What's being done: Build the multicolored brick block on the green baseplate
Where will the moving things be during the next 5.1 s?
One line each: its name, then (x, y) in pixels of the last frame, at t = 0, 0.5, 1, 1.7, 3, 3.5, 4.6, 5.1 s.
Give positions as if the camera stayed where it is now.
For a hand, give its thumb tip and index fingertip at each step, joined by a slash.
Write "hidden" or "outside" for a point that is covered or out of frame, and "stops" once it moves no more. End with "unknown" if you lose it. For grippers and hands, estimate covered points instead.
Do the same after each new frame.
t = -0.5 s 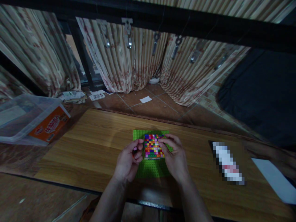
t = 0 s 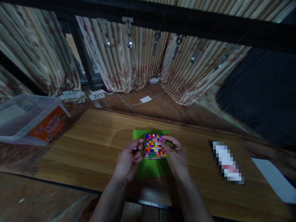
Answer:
small green brick: hidden hidden hidden (139, 148) (148, 145) (160, 139) (156, 142) hidden
left hand: (141, 142)/(142, 142) (140, 141)/(141, 141) (139, 140)/(141, 141) (125, 134)/(139, 132) (148, 144)/(146, 151) (145, 143)/(146, 145) (145, 143)/(146, 145) (132, 136)/(138, 138)
right hand: (161, 141)/(162, 138) (162, 140)/(163, 135) (160, 140)/(161, 135) (143, 152)/(140, 148) (152, 148)/(148, 145) (164, 141)/(161, 140) (158, 141)/(160, 139) (167, 138)/(169, 137)

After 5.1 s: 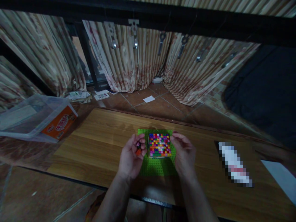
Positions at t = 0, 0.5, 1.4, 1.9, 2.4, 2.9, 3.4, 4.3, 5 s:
small orange brick: (138, 152) (141, 150) (173, 139) (167, 141) (166, 142) (167, 142) hidden hidden hidden
small pink brick: (138, 144) (141, 142) hidden hidden hidden hidden (141, 143) (147, 143) (152, 141)
left hand: (137, 135)/(143, 137) (131, 133)/(144, 132) (145, 140)/(146, 140) (146, 141)/(147, 140) (146, 141)/(147, 140) (146, 141)/(146, 140) (136, 134)/(144, 135) (144, 135)/(154, 135) (146, 141)/(147, 141)
right hand: (171, 138)/(173, 136) (143, 155)/(142, 149) (175, 140)/(172, 137) (170, 143)/(165, 141) (168, 143)/(166, 142) (167, 142)/(170, 139) (169, 140)/(172, 140) (148, 146)/(144, 143) (155, 145)/(150, 142)

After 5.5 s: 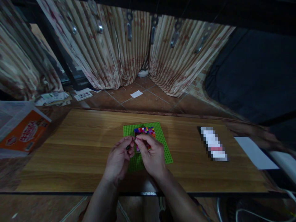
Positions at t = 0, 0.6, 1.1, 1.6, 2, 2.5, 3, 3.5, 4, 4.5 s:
small pink brick: (135, 139) (135, 138) (135, 140) (138, 140) (160, 129) (153, 134) (150, 136) (152, 134) hidden hidden
left hand: (134, 139)/(133, 141) (136, 140)/(135, 143) (138, 141)/(137, 144) (138, 140)/(137, 145) (134, 138)/(134, 141) (137, 139)/(136, 141) stops
right hand: (137, 141)/(135, 139) (138, 141)/(134, 140) (138, 142)/(134, 139) (141, 141)/(136, 140) (163, 131)/(160, 130) (155, 135)/(153, 136) (153, 136)/(150, 137) (154, 135)/(153, 131) (149, 135)/(152, 125) (149, 135)/(151, 126)

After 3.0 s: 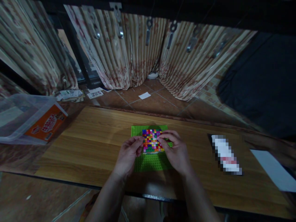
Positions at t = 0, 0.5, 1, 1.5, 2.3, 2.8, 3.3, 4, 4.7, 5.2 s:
small green brick: hidden hidden hidden hidden (133, 144) (138, 143) (142, 142) (146, 140) stops
left hand: (145, 139)/(144, 142) (144, 139)/(143, 142) (144, 139)/(144, 142) (144, 140)/(144, 142) (134, 132)/(139, 134) (134, 132)/(144, 132) (135, 133)/(144, 132) (147, 142)/(147, 139) (147, 142)/(147, 140) (146, 140)/(147, 141)
right hand: (161, 139)/(158, 139) (162, 137)/(161, 133) (157, 137)/(160, 128) (156, 137)/(159, 128) (154, 142)/(153, 135) (140, 147)/(137, 140) (145, 144)/(142, 142) (149, 143)/(144, 139) (148, 144)/(145, 140) (153, 142)/(148, 139)

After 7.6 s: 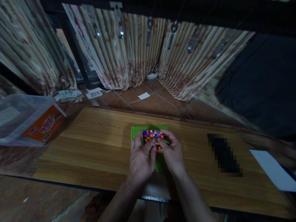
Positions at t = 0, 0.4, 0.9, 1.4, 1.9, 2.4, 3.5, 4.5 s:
left hand: (154, 148)/(155, 139) (153, 148)/(156, 140) (150, 145)/(142, 131) (147, 139)/(141, 130) (152, 131)/(152, 134) (154, 133)/(152, 135) (154, 133)/(152, 134) (163, 138)/(160, 137)
right hand: (159, 138)/(160, 132) (158, 139)/(158, 132) (160, 132)/(159, 129) (161, 133)/(158, 132) (160, 131)/(153, 132) (157, 131)/(153, 133) (163, 131)/(154, 129) (161, 135)/(156, 130)

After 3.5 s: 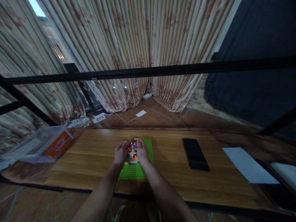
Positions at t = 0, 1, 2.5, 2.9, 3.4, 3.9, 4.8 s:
left hand: (129, 141)/(130, 143) (135, 144)/(135, 144) (123, 139)/(128, 142) (124, 139)/(129, 141) (128, 140)/(130, 141) (128, 141)/(132, 141) (136, 144)/(133, 140)
right hand: (138, 139)/(133, 139) (137, 142)/(135, 139) (130, 167)/(138, 141) (130, 165)/(137, 141) (129, 163)/(136, 140) (138, 144)/(138, 140) (142, 139)/(138, 144)

